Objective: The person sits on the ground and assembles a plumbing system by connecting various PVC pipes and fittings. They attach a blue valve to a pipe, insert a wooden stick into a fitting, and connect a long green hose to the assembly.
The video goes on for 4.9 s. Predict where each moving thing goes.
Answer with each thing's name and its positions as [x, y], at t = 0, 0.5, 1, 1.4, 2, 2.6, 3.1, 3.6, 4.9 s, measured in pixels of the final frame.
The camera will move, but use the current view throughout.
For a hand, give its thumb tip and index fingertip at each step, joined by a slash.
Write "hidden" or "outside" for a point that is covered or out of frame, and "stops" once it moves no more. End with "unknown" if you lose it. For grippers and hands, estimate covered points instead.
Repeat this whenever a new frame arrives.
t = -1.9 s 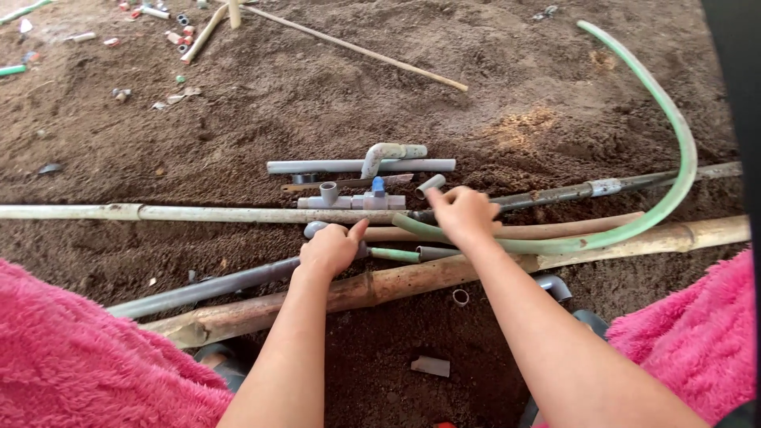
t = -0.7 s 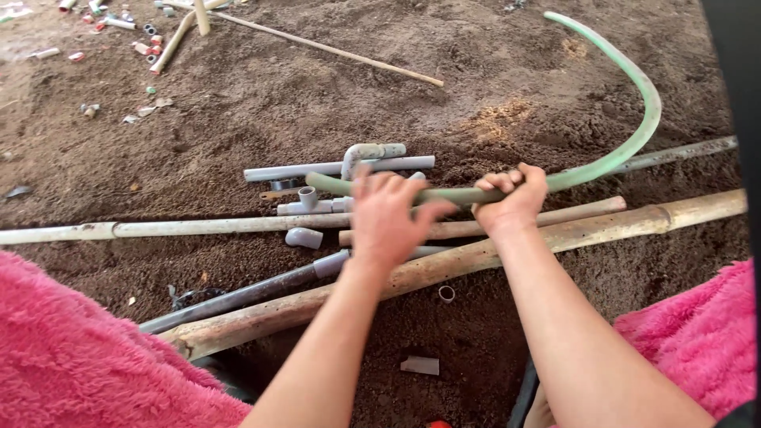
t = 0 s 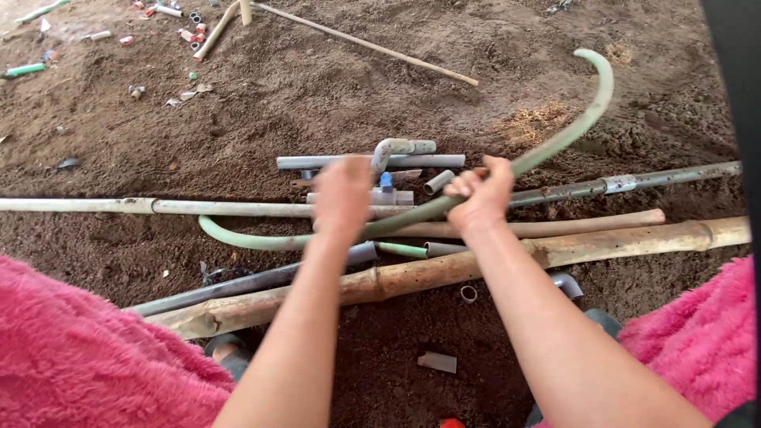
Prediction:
long green hose: [442, 206] [418, 129] [396, 104] [391, 101] [402, 86] [390, 86] [384, 138] [426, 173] [466, 221]
left hand: [369, 162]/[366, 169] [386, 131]/[364, 174] [294, 102]/[285, 155] [305, 101]/[303, 150] [311, 114]/[314, 166] [316, 113]/[311, 150] [324, 154]/[322, 186] [341, 183]/[339, 221] [270, 229]/[248, 258]
right hand: [493, 156]/[490, 173] [553, 83]/[538, 76] [520, 72]/[514, 68] [533, 70]/[526, 70] [517, 93]/[606, 89] [487, 90]/[503, 105] [485, 146]/[506, 169] [514, 197]/[549, 203] [486, 233]/[510, 240]

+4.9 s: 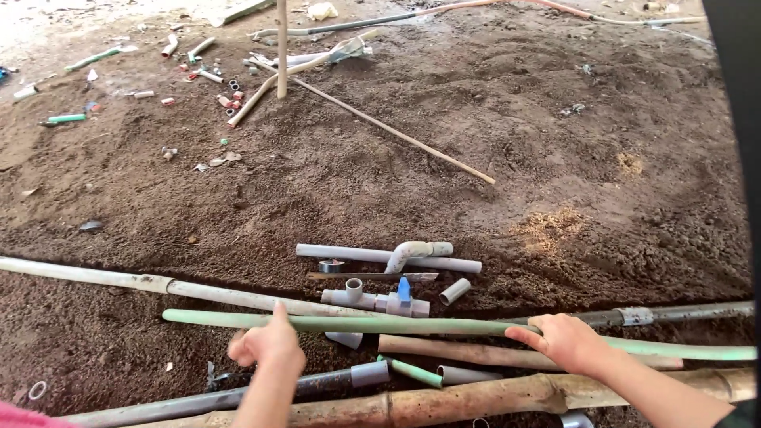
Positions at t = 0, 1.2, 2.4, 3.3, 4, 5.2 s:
long green hose: [493, 328] [483, 332] [469, 329] [487, 359] [464, 362] [468, 359]
left hand: [277, 304]/[250, 336] [260, 310]/[260, 308] [230, 340]/[237, 334] [179, 353]/[177, 359] [163, 292]/[171, 288] [65, 300]/[95, 310]
right hand: [510, 333]/[533, 337] [419, 338]/[410, 338] [410, 335]/[411, 333] [412, 378]/[416, 373] [423, 364]/[405, 367] [407, 377]/[406, 365]

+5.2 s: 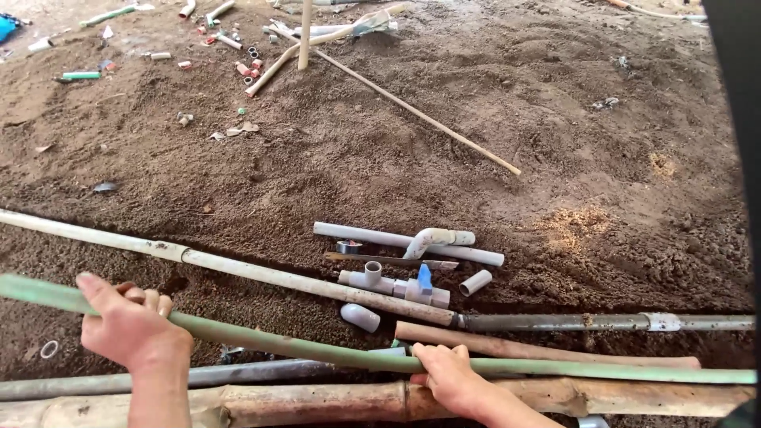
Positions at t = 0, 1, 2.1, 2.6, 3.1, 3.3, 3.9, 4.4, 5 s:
long green hose: [487, 366] [500, 366] [540, 381] [515, 380] [512, 385] [524, 387] [544, 375] [581, 378] [558, 381]
left hand: [77, 279]/[107, 290] [121, 326]/[150, 328] [223, 341]/[243, 354] [219, 339]/[224, 351] [227, 342]/[227, 344] [187, 344]/[187, 346] [237, 368]/[247, 369] [263, 387]/[264, 381] [246, 338]/[248, 333]
right hand: [417, 377]/[417, 365] [437, 377]/[437, 358] [430, 388]/[429, 378] [424, 383]/[423, 375] [422, 382]/[420, 372] [424, 386]/[421, 367] [447, 371]/[454, 369] [446, 373]/[465, 387] [445, 372]/[440, 370]

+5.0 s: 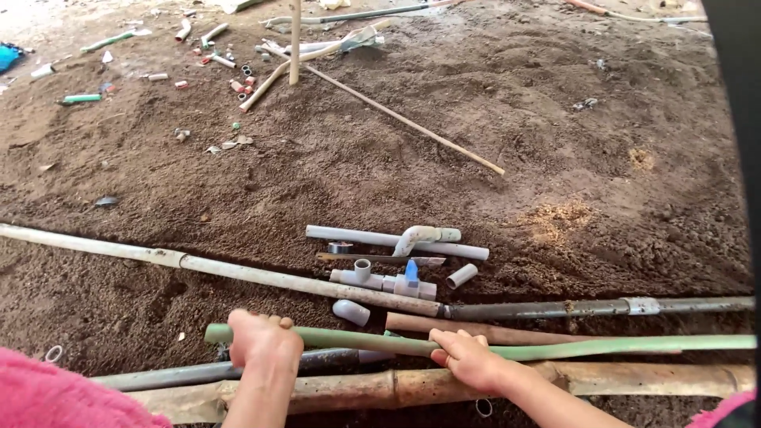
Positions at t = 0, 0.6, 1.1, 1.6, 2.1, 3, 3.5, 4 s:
long green hose: [541, 352] [522, 358] [526, 350] [519, 354] [507, 353] [519, 352] [519, 351] [513, 353]
left hand: [247, 324]/[248, 319] [242, 312]/[249, 315] [248, 325]/[254, 326] [244, 336]/[254, 331] [249, 303]/[256, 310] [209, 303]/[207, 316] [206, 309]/[209, 319] [211, 335]/[211, 340]
right hand: [438, 354]/[434, 353] [429, 360]/[426, 358] [404, 353]/[399, 351] [395, 355]/[387, 346] [392, 343]/[385, 342] [386, 348]/[386, 341] [396, 349]/[390, 339] [371, 360]/[377, 356]

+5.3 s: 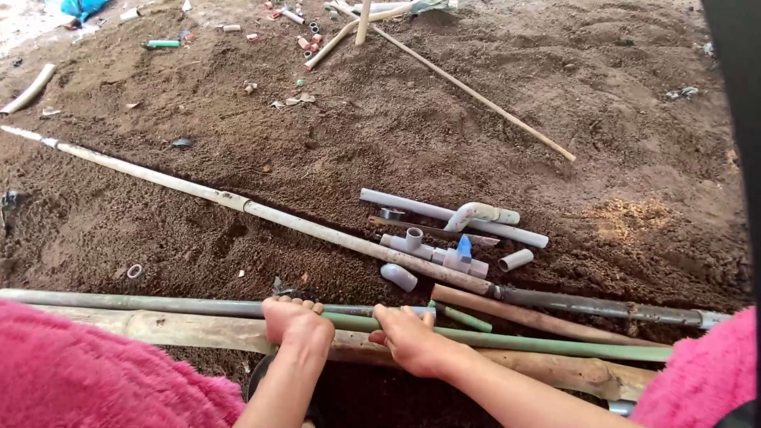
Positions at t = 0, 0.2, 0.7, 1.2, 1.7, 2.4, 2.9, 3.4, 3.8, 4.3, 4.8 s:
long green hose: [547, 346] [544, 345] [535, 340] [544, 348] [611, 346] [694, 373] [732, 379] [714, 306] [706, 294] [686, 294] [689, 295]
long dark gray pipe with coupling: [214, 307] [214, 307] [214, 307] [214, 307] [214, 307] [214, 307] [279, 323] [263, 334] [256, 333] [263, 332] [267, 337]
left hand: [277, 303]/[280, 304] [281, 295]/[286, 293] [289, 269]/[306, 269] [282, 289]/[298, 282] [321, 304]/[323, 300] [393, 310]/[396, 298] [404, 324]/[407, 301] [426, 339]/[413, 318] [407, 337]/[397, 320] [423, 335]/[400, 317] [426, 336]/[419, 321]
right hand: [380, 333]/[383, 331] [382, 330]/[383, 329] [385, 322]/[374, 318] [381, 328]/[379, 326] [421, 335]/[417, 333] [518, 327]/[511, 317] [530, 344]/[511, 345] [495, 319]/[507, 315] [473, 317]/[489, 299] [494, 303]/[516, 299] [522, 288]/[516, 286]

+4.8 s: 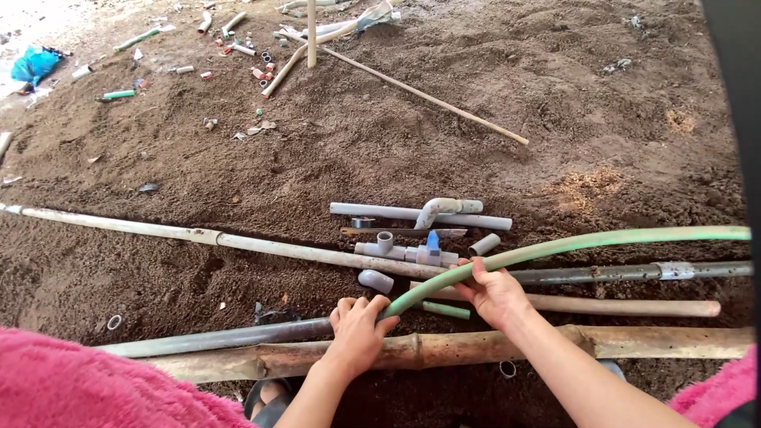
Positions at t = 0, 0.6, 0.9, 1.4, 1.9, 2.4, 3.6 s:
long green hose: [612, 238] [620, 241] [616, 215] [555, 120] [508, 118] [555, 115] [555, 115]
gray tee fitting with blue-handled valve: [407, 253] [407, 253] [407, 253] [407, 253] [407, 253] [407, 253] [474, 290]
long dark gray pipe with coupling: [232, 338] [242, 334] [241, 330] [246, 326] [244, 323] [234, 315] [228, 297]
left hand: [395, 320]/[389, 308] [394, 319]/[389, 313] [405, 326]/[398, 318] [410, 330]/[398, 309] [397, 330]/[390, 301] [399, 336]/[390, 312] [384, 326]/[380, 298]
right hand: [477, 261]/[473, 260] [478, 262]/[467, 264] [477, 252]/[473, 254] [494, 223]/[493, 216] [486, 280]/[496, 250] [522, 242]/[523, 230] [500, 285]/[506, 291]

